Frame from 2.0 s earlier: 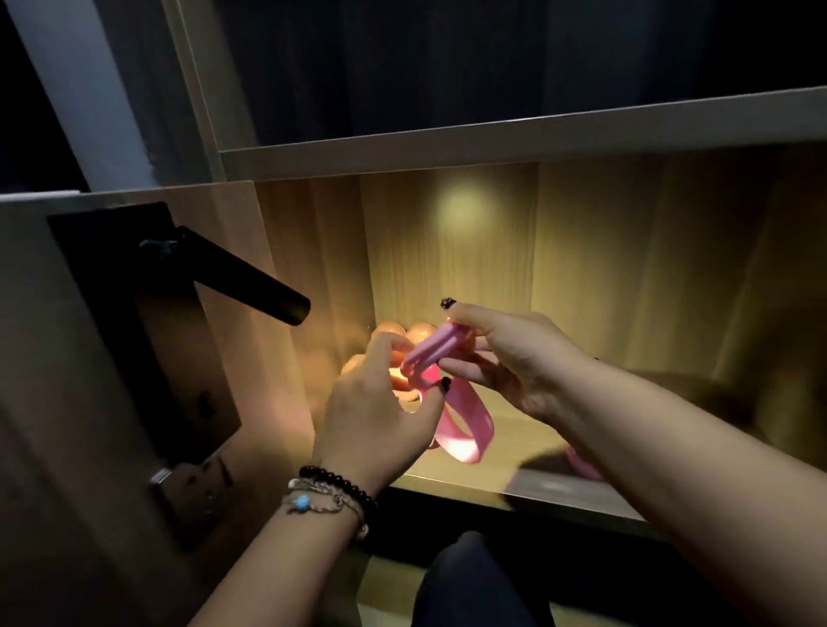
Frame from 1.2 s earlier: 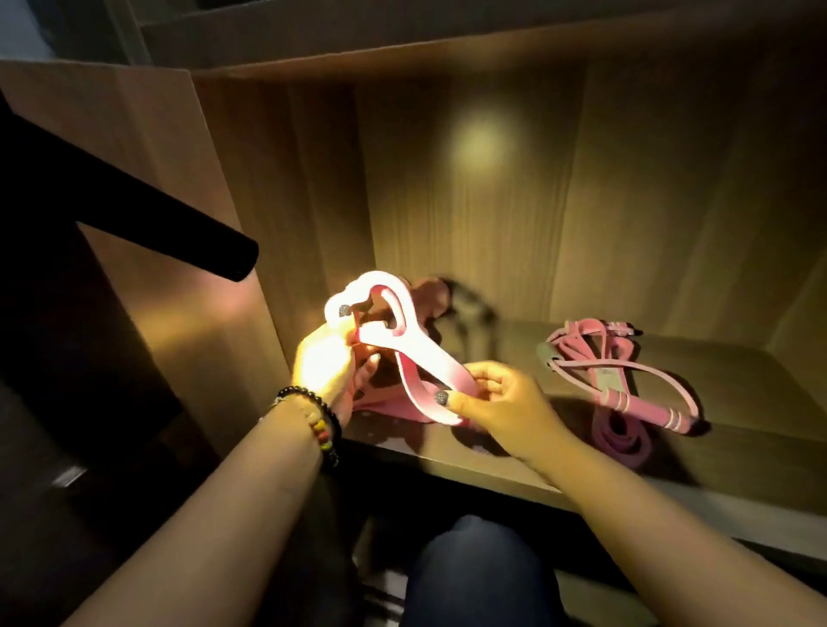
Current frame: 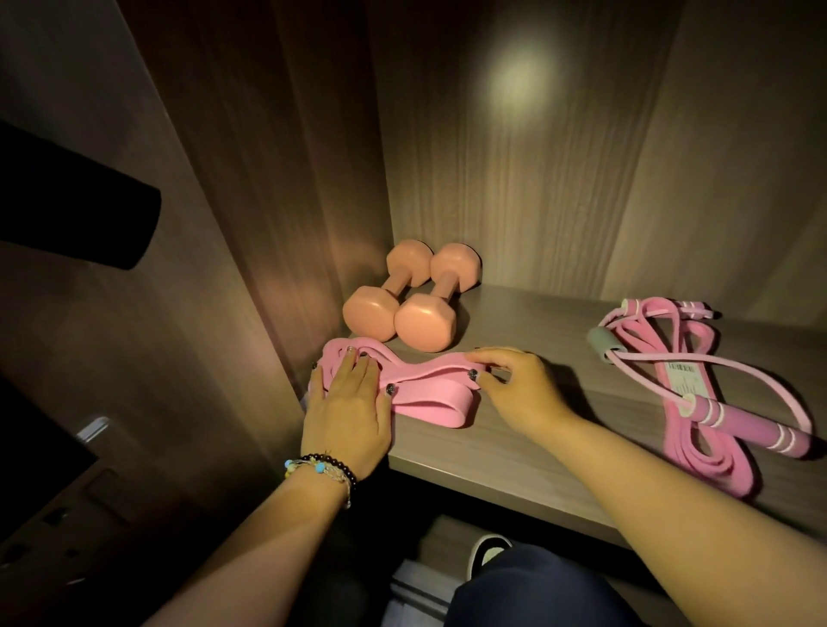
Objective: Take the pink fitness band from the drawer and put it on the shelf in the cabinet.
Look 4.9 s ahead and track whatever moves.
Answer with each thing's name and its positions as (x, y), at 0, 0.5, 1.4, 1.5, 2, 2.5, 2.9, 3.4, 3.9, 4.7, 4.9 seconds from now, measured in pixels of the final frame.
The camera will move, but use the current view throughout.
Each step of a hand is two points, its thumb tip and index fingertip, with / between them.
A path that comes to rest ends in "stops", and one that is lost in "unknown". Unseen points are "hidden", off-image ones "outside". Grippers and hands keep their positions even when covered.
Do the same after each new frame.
bundled pink loop band with label: (687, 384) (687, 384) (726, 385) (743, 386) (690, 350) (655, 367) (640, 428) (626, 344) (541, 284) (544, 327) (551, 326)
pink tube expander with foam handles: (665, 362) (665, 362) (787, 321) outside (714, 340) (744, 317) (764, 365) (747, 330) outside outside outside
left hand: (385, 389)/(375, 359) (453, 365)/(449, 331) (776, 472)/(694, 394) (778, 478)/(715, 390) (721, 427)/(709, 352) (653, 388)/(640, 338) (606, 449)/(598, 379) (628, 391)/(557, 328) (520, 290)/(514, 293) (548, 356)/(532, 347) (556, 353)/(541, 342)
right hand: (475, 377)/(463, 354) (597, 413)/(583, 374) outside outside outside outside outside outside outside outside outside

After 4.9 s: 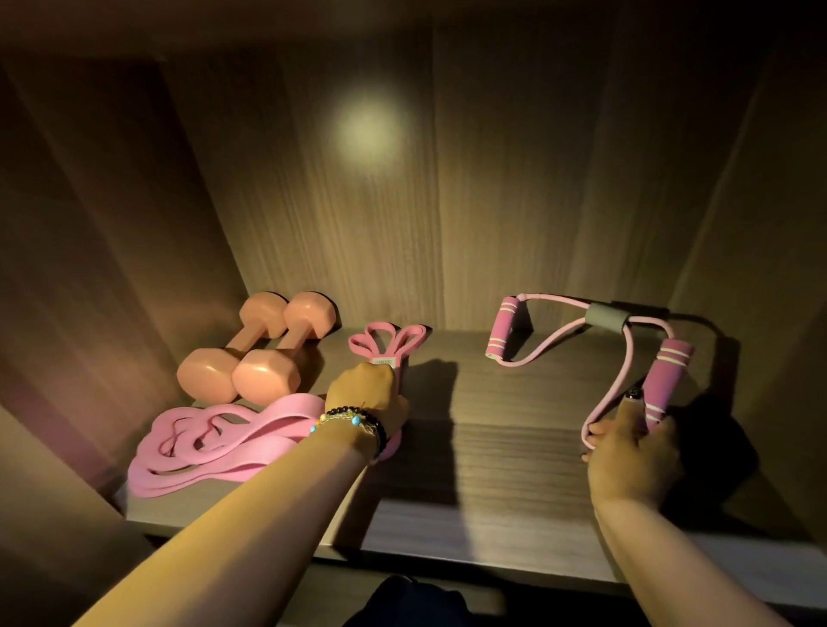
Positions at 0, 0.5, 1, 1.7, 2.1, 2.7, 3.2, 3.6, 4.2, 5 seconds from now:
bundled pink loop band with label: (385, 365) (367, 365) (368, 376) (356, 380) stops
pink tube expander with foam handles: (605, 327) (605, 325) (601, 324) (582, 316) (538, 357) (494, 468) outside outside outside outside
left hand: (391, 390)/(380, 380) (373, 395)/(361, 384) (400, 364)/(406, 327) (446, 381)/(443, 347) (472, 418)/(407, 351) (311, 574)/(366, 505) outside outside outside outside
right hand: (633, 397)/(626, 407) (628, 398)/(621, 408) (620, 394)/(608, 408) (605, 414)/(622, 390) (766, 261)/(747, 228) (815, 289)/(724, 306) outside/(741, 463) outside outside outside/(361, 624)

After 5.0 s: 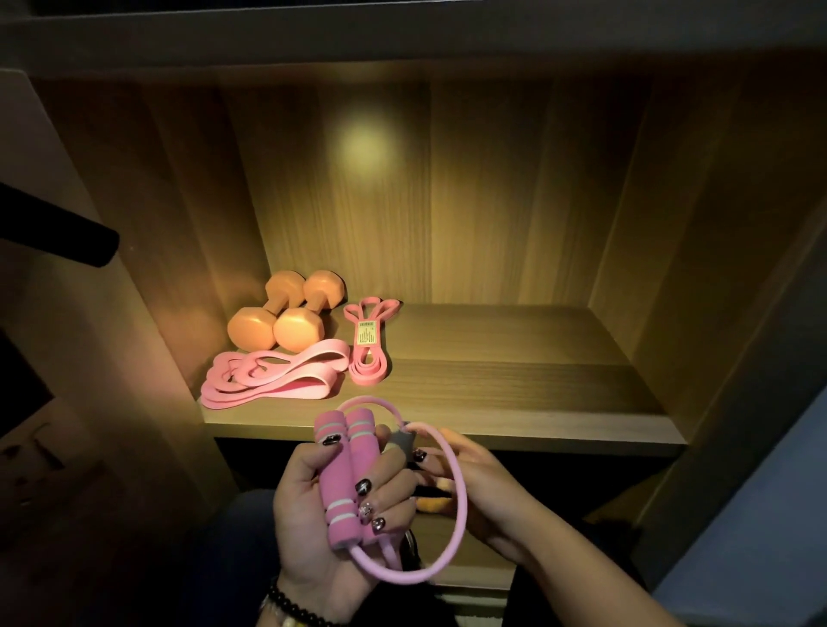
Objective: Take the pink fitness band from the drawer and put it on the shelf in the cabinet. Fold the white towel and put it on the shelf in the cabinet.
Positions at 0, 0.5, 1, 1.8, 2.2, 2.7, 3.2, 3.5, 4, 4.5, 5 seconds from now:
pink tube expander with foam handles: (377, 481) (278, 366) (259, 318) (248, 344) (244, 345) (248, 343) (248, 343) (248, 343) (248, 343) (248, 343) hidden
left hand: (351, 435)/(385, 432) (251, 316)/(283, 335) (255, 312)/(262, 314) (251, 351)/(262, 376) (250, 364)/(265, 385) (251, 392)/(260, 400) (287, 384)/(286, 387) (369, 425)/(367, 385) (598, 487)/(576, 374) outside outside
right hand: (409, 458)/(400, 439) (327, 375)/(298, 409) (285, 315)/(286, 297) (298, 357)/(282, 327) (285, 370)/(280, 330) (296, 392)/(278, 350) (343, 409)/(346, 345) (456, 438)/(457, 372) (679, 517)/(691, 410) outside outside

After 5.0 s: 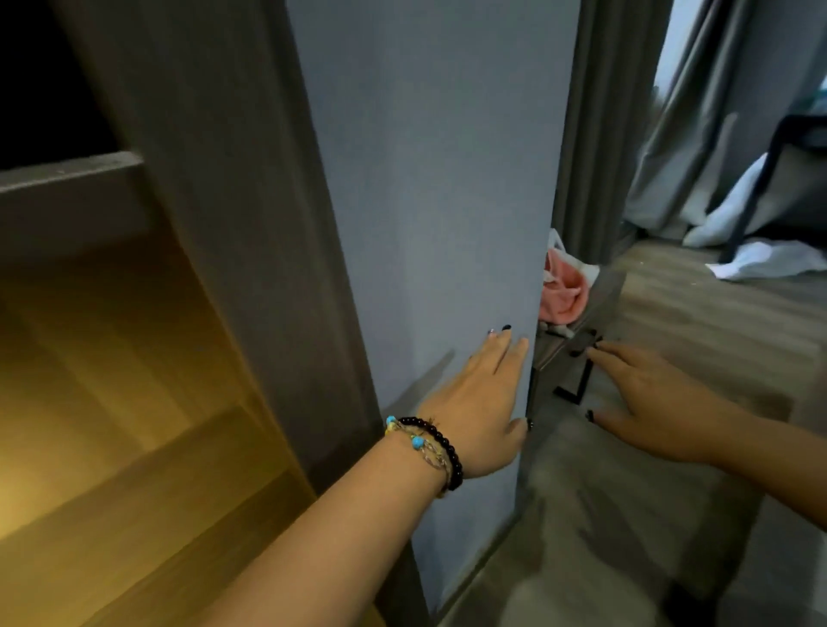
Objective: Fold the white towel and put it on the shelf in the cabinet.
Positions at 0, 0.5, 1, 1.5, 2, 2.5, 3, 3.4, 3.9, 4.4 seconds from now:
white towel: (569, 256) (569, 256) (569, 256) (569, 256) (569, 256) (569, 256) (569, 256) (498, 256) (501, 240) (545, 140)
left hand: (528, 410)/(523, 327) (600, 298)/(597, 222) (666, 242)/(654, 182) (666, 213)/(651, 162) (648, 212)/(632, 190) (628, 195)/(597, 175) (560, 205)/(531, 194) (514, 224)/(503, 239) (509, 200)/(514, 217) (516, 80)/(526, 74)
right hand: (579, 405)/(584, 337) (639, 263)/(663, 211) (721, 220)/(718, 193) (711, 198)/(710, 185) (690, 195)/(688, 182) (685, 178)/(672, 173) (616, 182)/(603, 181) (566, 186)/(557, 192) (556, 182)/(542, 187) (566, 123)/(541, 117)

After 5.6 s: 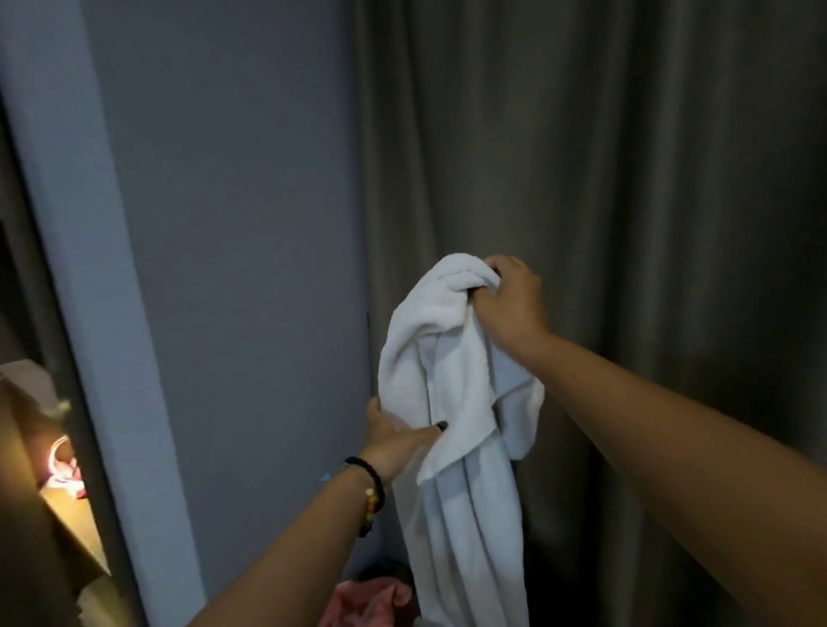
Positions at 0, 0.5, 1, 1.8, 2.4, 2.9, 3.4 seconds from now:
white towel: (455, 407) (462, 368) (499, 331) (443, 368) (372, 506) (262, 605) outside
left hand: (452, 423)/(388, 392) (403, 376)/(410, 372) (471, 259)/(466, 241) (438, 357)/(435, 335) (346, 487)/(329, 455) unknown
right hand: (481, 287)/(472, 281) (507, 278)/(518, 275) (550, 316)/(546, 305) (440, 305)/(437, 291) (382, 624)/(455, 465) outside (291, 589)/(283, 601)

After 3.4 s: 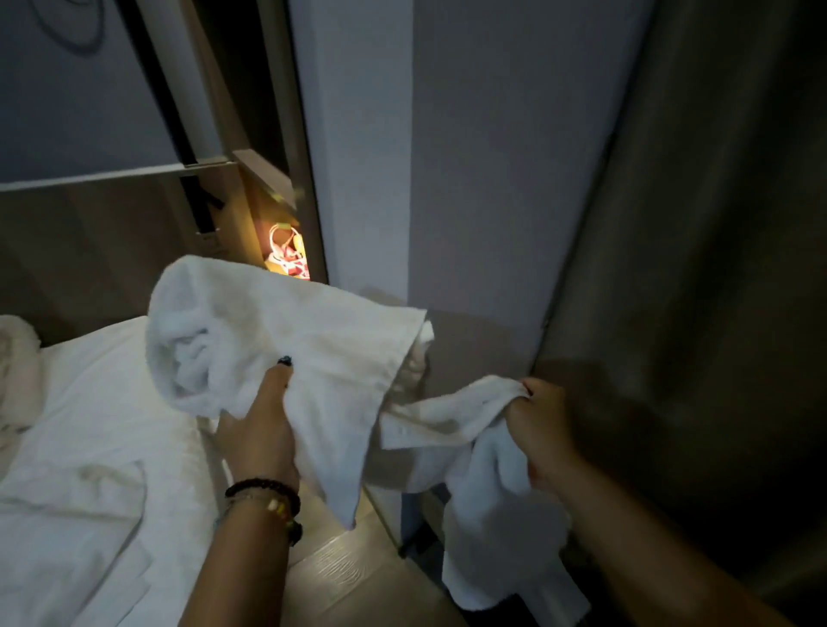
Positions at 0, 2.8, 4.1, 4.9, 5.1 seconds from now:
white towel: (362, 394) (217, 230) (243, 234) (176, 282) (186, 296)
left hand: (280, 365)/(273, 361) (209, 218)/(208, 229) (230, 230)/(253, 215) (188, 244)/(180, 257) (199, 257)/(207, 268)
right hand: (508, 397)/(504, 404) (226, 213)/(240, 219) (261, 225)/(264, 239) (175, 277)/(190, 258) (182, 284)/(204, 269)

